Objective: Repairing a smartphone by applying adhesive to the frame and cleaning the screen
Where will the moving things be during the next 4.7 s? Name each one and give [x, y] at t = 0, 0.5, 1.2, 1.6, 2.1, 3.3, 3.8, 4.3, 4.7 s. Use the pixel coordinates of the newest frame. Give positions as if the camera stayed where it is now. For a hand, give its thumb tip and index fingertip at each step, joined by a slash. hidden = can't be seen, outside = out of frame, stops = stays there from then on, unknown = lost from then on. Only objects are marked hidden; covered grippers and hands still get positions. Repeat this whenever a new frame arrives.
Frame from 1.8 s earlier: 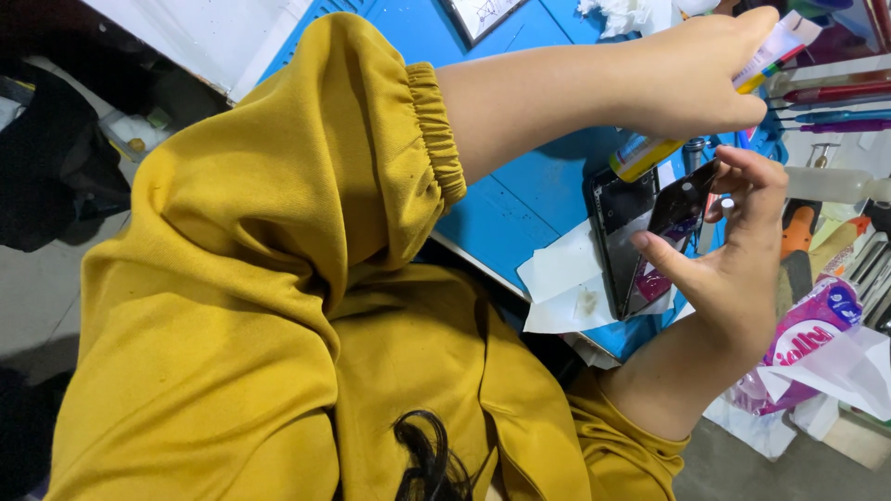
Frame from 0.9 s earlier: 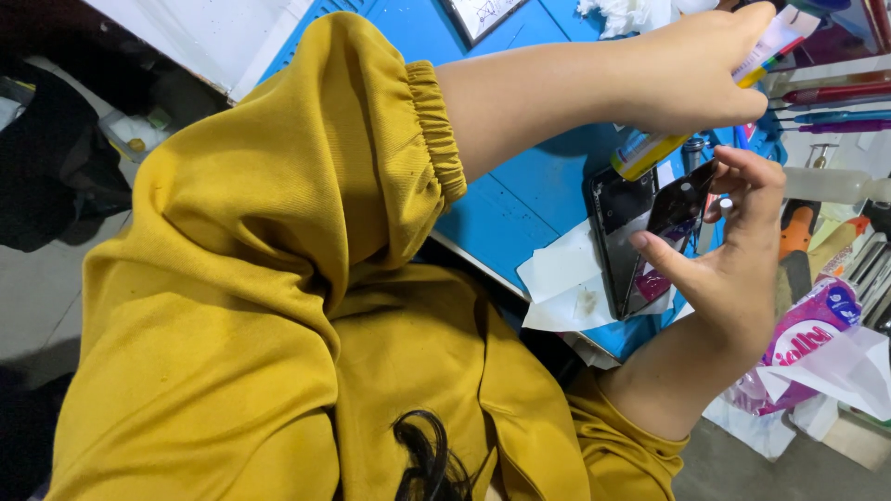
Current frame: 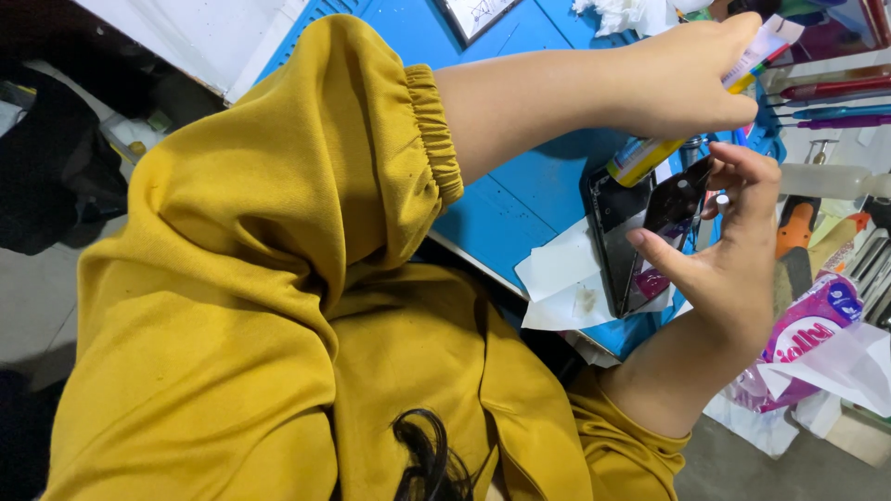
yellow adhesive tube: [679, 134] [679, 136] [682, 138] [677, 142] [678, 141] [674, 134] [674, 122] [670, 115] [673, 104]
black phone screen panel: [668, 232] [669, 232] [673, 228] [676, 228] [680, 225] [685, 226] stops
left hand: [752, 107]/[739, 74] [746, 110]/[730, 77] [748, 115]/[731, 82] [735, 115]/[734, 81] [731, 124]/[737, 80] [722, 121]/[727, 84] [732, 104]/[696, 97] [723, 95]/[682, 95] [703, 101]/[689, 94]

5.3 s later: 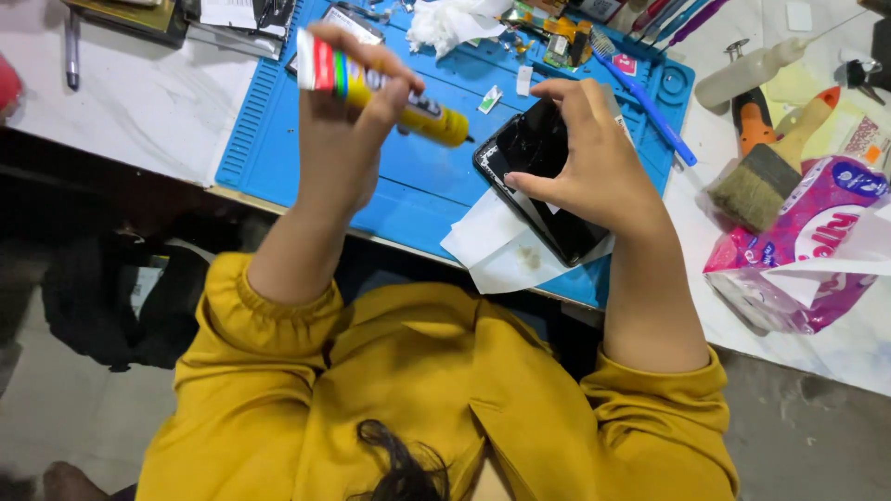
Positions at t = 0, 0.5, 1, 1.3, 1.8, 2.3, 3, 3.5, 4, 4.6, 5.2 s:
yellow adhesive tube: [383, 97] [418, 194] [434, 184] [437, 184] [441, 188] [450, 193] [462, 199] [455, 197] [453, 195] [463, 203] [475, 210]
left hand: [405, 83]/[361, 62] [429, 188]/[394, 179] [451, 177]/[415, 168] [456, 176]/[420, 167] [460, 181]/[426, 172] [470, 186]/[436, 174] [483, 194]/[448, 182] [473, 189]/[440, 179] [472, 186]/[440, 179] [483, 197]/[450, 186] [498, 203]/[465, 192]

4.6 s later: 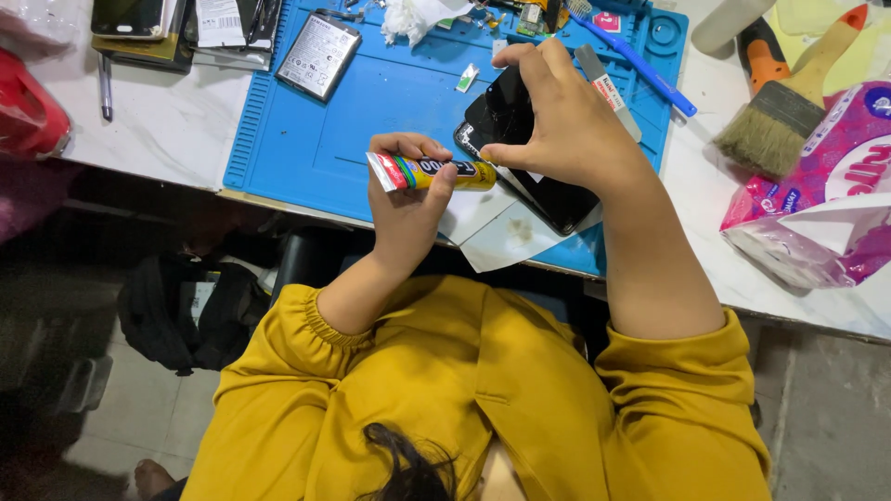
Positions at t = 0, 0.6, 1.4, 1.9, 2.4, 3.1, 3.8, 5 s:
yellow adhesive tube: [429, 173] [441, 178] [440, 177] [438, 176] [449, 184] [453, 186] [462, 190] [485, 203]
left hand: [448, 165]/[414, 157] [463, 169]/[428, 162] [461, 172]/[425, 162] [458, 170]/[424, 160] [471, 176]/[437, 167] [475, 180]/[440, 168] [485, 183]/[450, 173] [507, 198]/[474, 187]

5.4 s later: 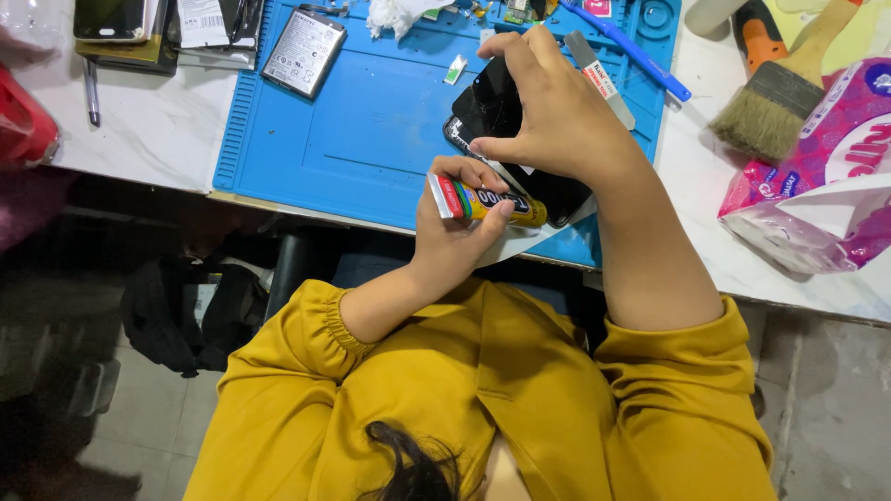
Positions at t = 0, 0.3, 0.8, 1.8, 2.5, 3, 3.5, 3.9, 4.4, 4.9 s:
yellow adhesive tube: [484, 203] [491, 206] [493, 212] [512, 213] [490, 211] [320, 81] outside outside outside outside
black phone screen panel: [515, 125] [516, 125] [515, 126] [515, 125] [514, 124] [508, 125] [489, 130] [484, 149] [469, 154] [472, 168]
black smartphone body frame: [510, 166] [510, 166] [510, 166] [510, 166] [510, 166] [510, 166] [487, 161] [483, 165] [468, 166] [469, 174]
stained white paper sheet: [511, 241] [511, 241] [511, 241] [511, 241] [511, 241] [511, 241] [511, 241] [440, 198] [431, 202] [435, 206]
left hand: [507, 200]/[474, 186] [513, 202]/[481, 187] [513, 210]/[480, 195] [535, 216]/[503, 196] [511, 212]/[478, 196] [287, 66]/[272, 60] outside outside outside outside
right hand: [477, 147]/[484, 59] [478, 147]/[484, 60] [479, 148]/[484, 60] [479, 147]/[484, 58] [479, 148]/[482, 58] [474, 151]/[479, 57] [462, 154]/[471, 54] [472, 182]/[462, 79] [472, 186]/[450, 105] [480, 202]/[446, 139]

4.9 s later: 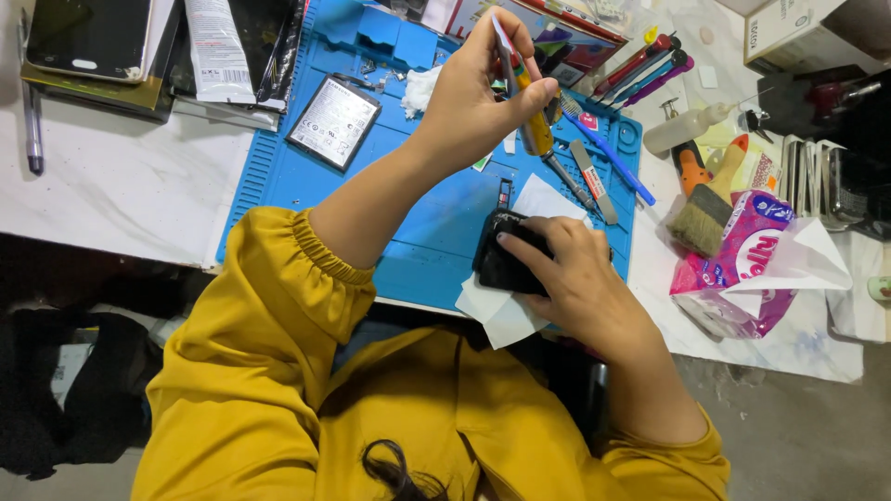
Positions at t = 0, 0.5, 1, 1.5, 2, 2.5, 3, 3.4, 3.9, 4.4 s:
yellow adhesive tube: [522, 86] [537, 125] [541, 142] [536, 128] [544, 136] [548, 145] [546, 146] [550, 146] stops
black phone screen panel: [522, 262] [546, 277] [553, 283] [546, 285] stops
stained white paper sheet: [507, 303] [516, 241] [503, 236] [454, 235] stops
left hand: [551, 84]/[528, 61] [570, 134]/[549, 102] [574, 147]/[552, 122] [569, 135]/[536, 113] [574, 147]/[542, 121] [577, 158]/[549, 130] [577, 161]/[547, 132] [578, 162]/[552, 127] [579, 163]/[554, 126] [576, 167]/[550, 135]
right hand: [520, 290]/[505, 237] [550, 303]/[514, 294] [574, 301]/[521, 298] [568, 297]/[535, 291] [559, 303]/[543, 291] stops

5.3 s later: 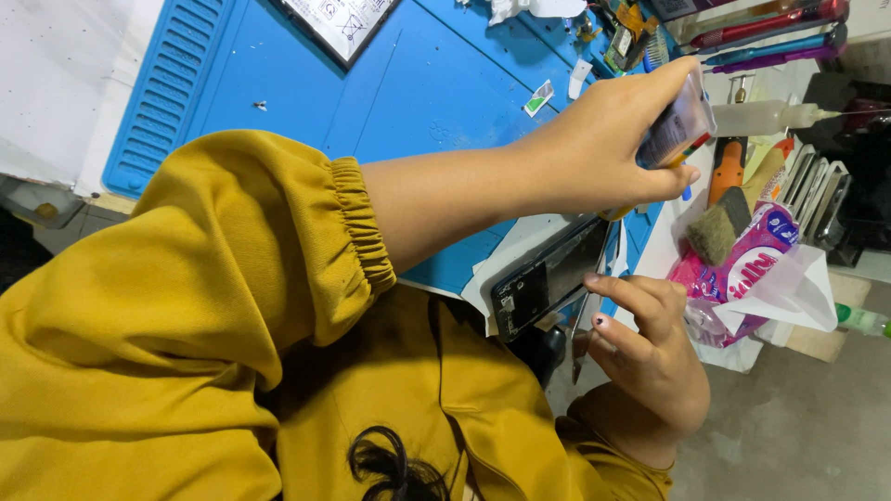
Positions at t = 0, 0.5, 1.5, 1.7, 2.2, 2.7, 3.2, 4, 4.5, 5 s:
yellow adhesive tube: [668, 142] [667, 150] [666, 163] [666, 163] [663, 168] [661, 175] [656, 183] [654, 188] [649, 197] [645, 205]
left hand: [694, 174]/[695, 102] [687, 179]/[679, 125] [674, 187]/[668, 146] [679, 186]/[674, 142] [676, 193]/[672, 151] [678, 200]/[674, 161] [675, 211]/[673, 171] [671, 218]/[673, 178] [665, 226]/[668, 191] [661, 234]/[663, 199]

